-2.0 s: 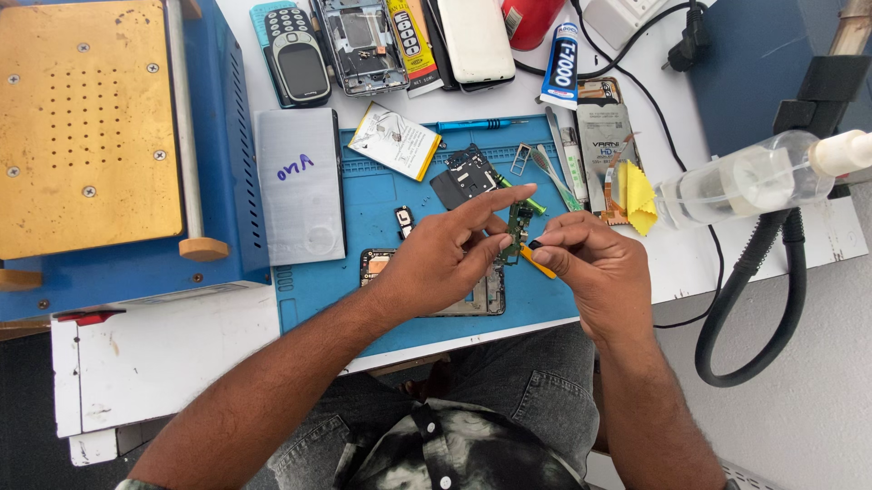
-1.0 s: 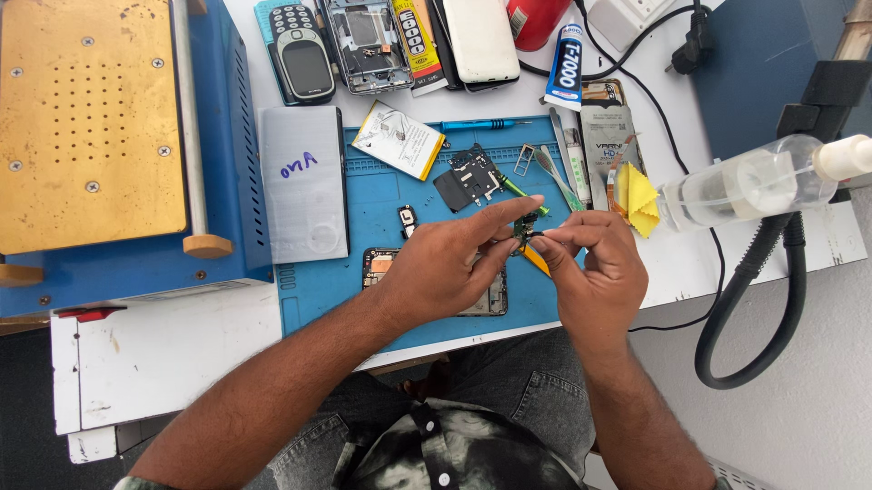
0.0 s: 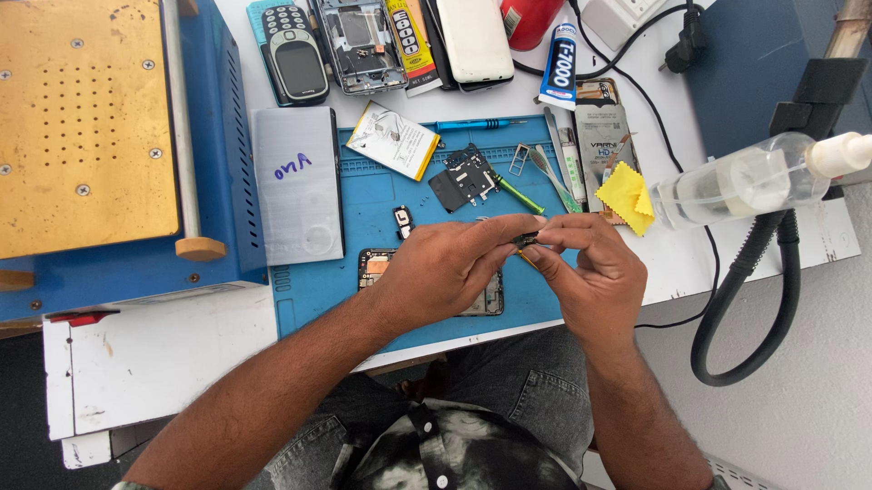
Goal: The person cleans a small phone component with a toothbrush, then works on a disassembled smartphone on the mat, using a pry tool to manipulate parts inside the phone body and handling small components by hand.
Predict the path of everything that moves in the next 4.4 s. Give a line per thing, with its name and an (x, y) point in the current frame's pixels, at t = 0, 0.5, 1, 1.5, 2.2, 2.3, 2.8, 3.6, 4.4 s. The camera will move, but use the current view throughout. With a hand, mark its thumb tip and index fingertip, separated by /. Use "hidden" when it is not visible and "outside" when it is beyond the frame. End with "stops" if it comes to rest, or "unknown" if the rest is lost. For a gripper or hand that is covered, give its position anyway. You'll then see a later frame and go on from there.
small green circuit board: (526, 238) (520, 242) (424, 133) (429, 138) (441, 177) (446, 179) (433, 166) (433, 159) (445, 163)
SIM card tray: (518, 161) (518, 161) (518, 161) (518, 161) (518, 161) (518, 161) (562, 142) (518, 161) hidden
left hand: (513, 259)/(529, 220) (498, 254)/(536, 217) (412, 141)/(425, 85) (411, 143)/(432, 102) (431, 163)/(459, 138) (437, 167)/(463, 154) (463, 179)/(459, 161) (463, 162)/(462, 166) (475, 163)/(476, 166)
right hand: (531, 253)/(544, 238) (516, 249)/(529, 242) (585, 159)/(582, 146) (533, 168)/(533, 158) (533, 164)/(518, 156) (532, 166)/(519, 156) (531, 137)/(537, 134) (535, 137)/(534, 133) (545, 127)/(534, 115)

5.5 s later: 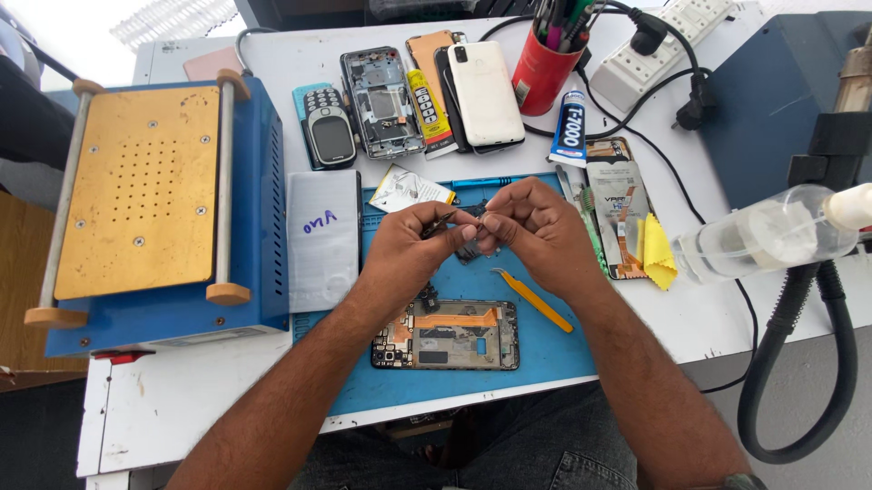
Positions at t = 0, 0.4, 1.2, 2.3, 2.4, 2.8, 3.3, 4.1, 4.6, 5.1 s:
small green circuit board: (440, 223) (443, 226) (443, 224) (433, 221) (432, 220) (448, 214) (451, 224) (460, 213) (464, 219) (468, 220)
left hand: (472, 231)/(473, 226) (467, 231)/(465, 226) (466, 228)/(465, 223) (461, 225)/(460, 230) (462, 223)/(460, 227) (457, 219)/(466, 219) (440, 213)/(470, 196) (458, 220)/(466, 195) (455, 218)/(471, 200) (460, 223)/(472, 208)
right hand: (491, 219)/(493, 207) (482, 231)/(483, 211) (481, 231)/(482, 212) (480, 230)/(476, 194) (476, 233)/(473, 209) (483, 228)/(484, 217) (495, 214)/(496, 208) (493, 215)/(491, 216) (484, 227)/(483, 226) (482, 227)/(482, 225)

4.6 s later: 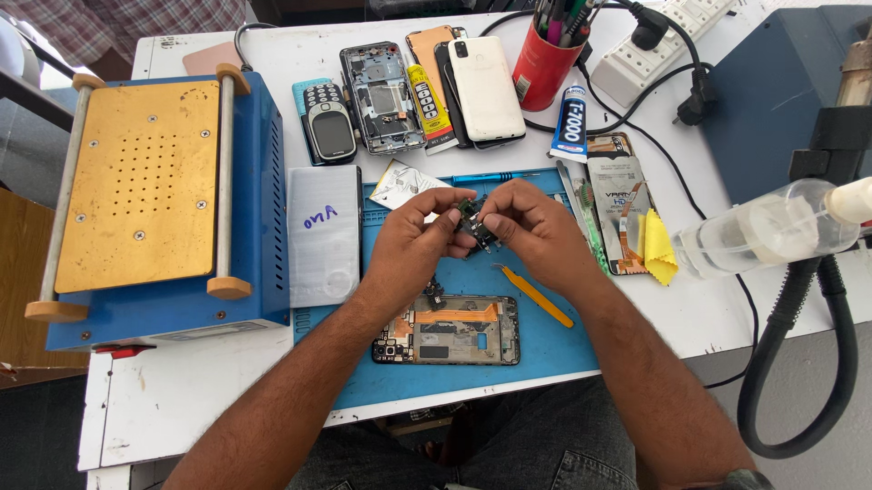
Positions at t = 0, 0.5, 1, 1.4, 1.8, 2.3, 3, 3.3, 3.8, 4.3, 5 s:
small green circuit board: (465, 215) (469, 216) (474, 217) (476, 219) (475, 218) (471, 224) (477, 217) (453, 243) (471, 232) (470, 231) (466, 224)
left hand: (456, 214)/(471, 196) (460, 219)/(472, 204) (469, 221)/(469, 210) (466, 220)/(466, 209) (465, 220)/(465, 210) (466, 218)/(463, 209) (466, 219)/(465, 204) (458, 214)/(479, 207) (473, 218)/(471, 221) (467, 213)/(468, 215) (456, 220)/(471, 196)
right hand: (485, 223)/(484, 222) (483, 223)/(483, 222) (490, 216)/(489, 219) (493, 211)/(492, 213) (497, 206)/(494, 212) (478, 226)/(477, 228) (493, 210)/(494, 205) (495, 211)/(493, 212) (489, 216)/(482, 216) stops

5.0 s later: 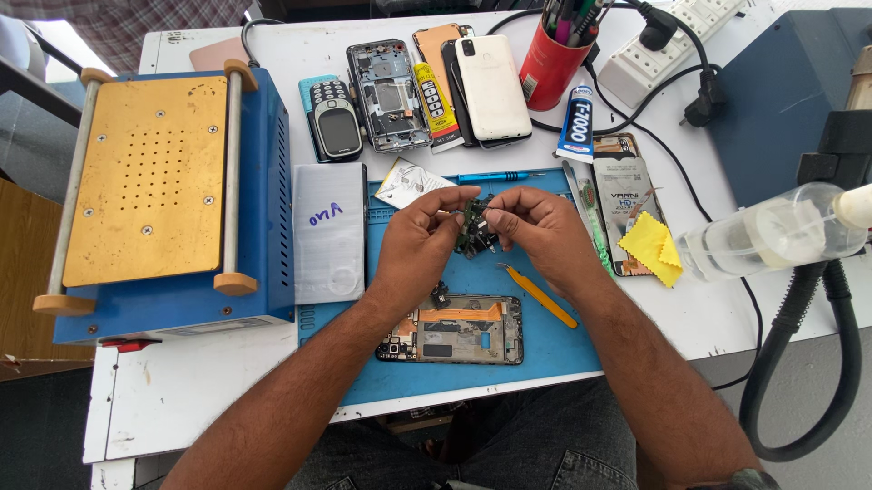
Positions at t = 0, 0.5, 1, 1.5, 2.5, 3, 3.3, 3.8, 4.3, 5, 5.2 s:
small green circuit board: (470, 223) (473, 223) (472, 224) (469, 228) (468, 238) (473, 228) (478, 228) (483, 221) (485, 213) (483, 211) (482, 207)
left hand: (460, 219)/(476, 195) (464, 222)/(478, 196) (474, 218)/(477, 204) (465, 212)/(474, 204) (470, 213)/(483, 207) (466, 214)/(475, 208) (469, 215)/(479, 214) (468, 216)/(479, 215) (479, 231)/(480, 205) (478, 234)/(477, 211) (479, 239)/(470, 188)
right hand: (491, 215)/(486, 215) (489, 217)/(483, 214) (484, 223)/(481, 222) (488, 217)/(487, 200) (489, 223)/(485, 210) (484, 233)/(483, 223) (493, 223)/(482, 216) stops

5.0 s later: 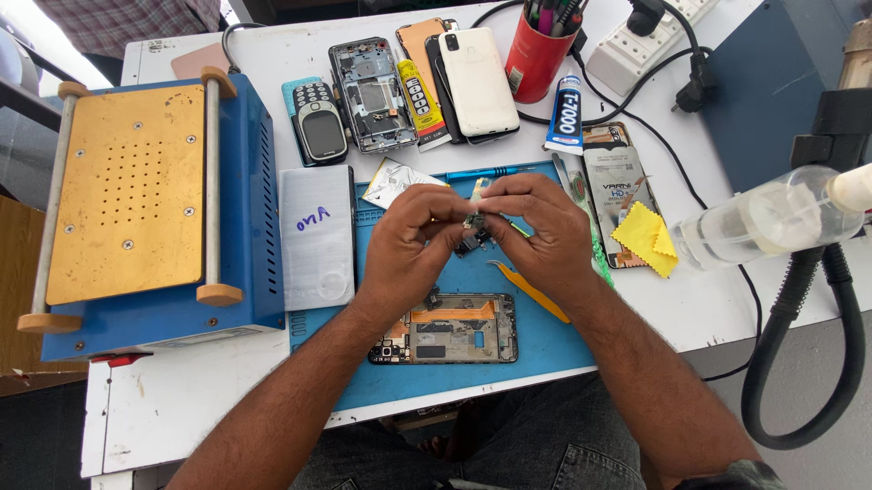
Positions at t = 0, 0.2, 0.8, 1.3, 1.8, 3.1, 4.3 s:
small green circuit board: (476, 208) (475, 204) (478, 197) (473, 196) (461, 202) (460, 195) (462, 193)
left hand: (472, 231)/(469, 208) (473, 237)/(461, 185) (463, 222)/(475, 196) (462, 219)/(470, 195) (452, 208)/(448, 203) (449, 200)/(465, 193) (455, 204)/(458, 191)

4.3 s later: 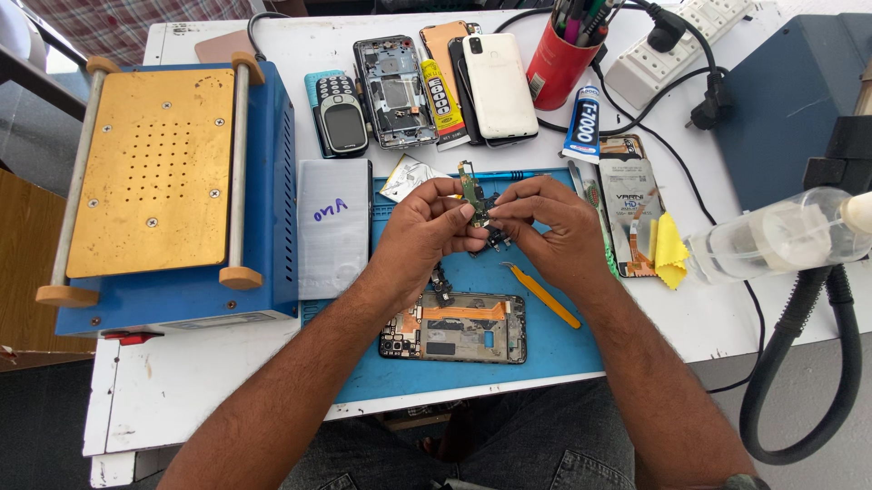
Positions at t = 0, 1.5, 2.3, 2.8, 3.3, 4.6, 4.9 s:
small green circuit board: (473, 195) (485, 200) (486, 194) (483, 194) (482, 196) (474, 229) (484, 221)
left hand: (466, 205)/(469, 193) (478, 215)/(480, 202) (478, 216)/(481, 200) (476, 212)/(477, 204) (478, 214)/(480, 203) (472, 220)/(469, 179) (479, 222)/(478, 184)
right hand: (496, 224)/(496, 213) (501, 225)/(512, 198) (497, 228)/(504, 216) (494, 228)/(499, 215) (494, 227)/(498, 212) (501, 225)/(500, 198) (493, 231)/(495, 217)

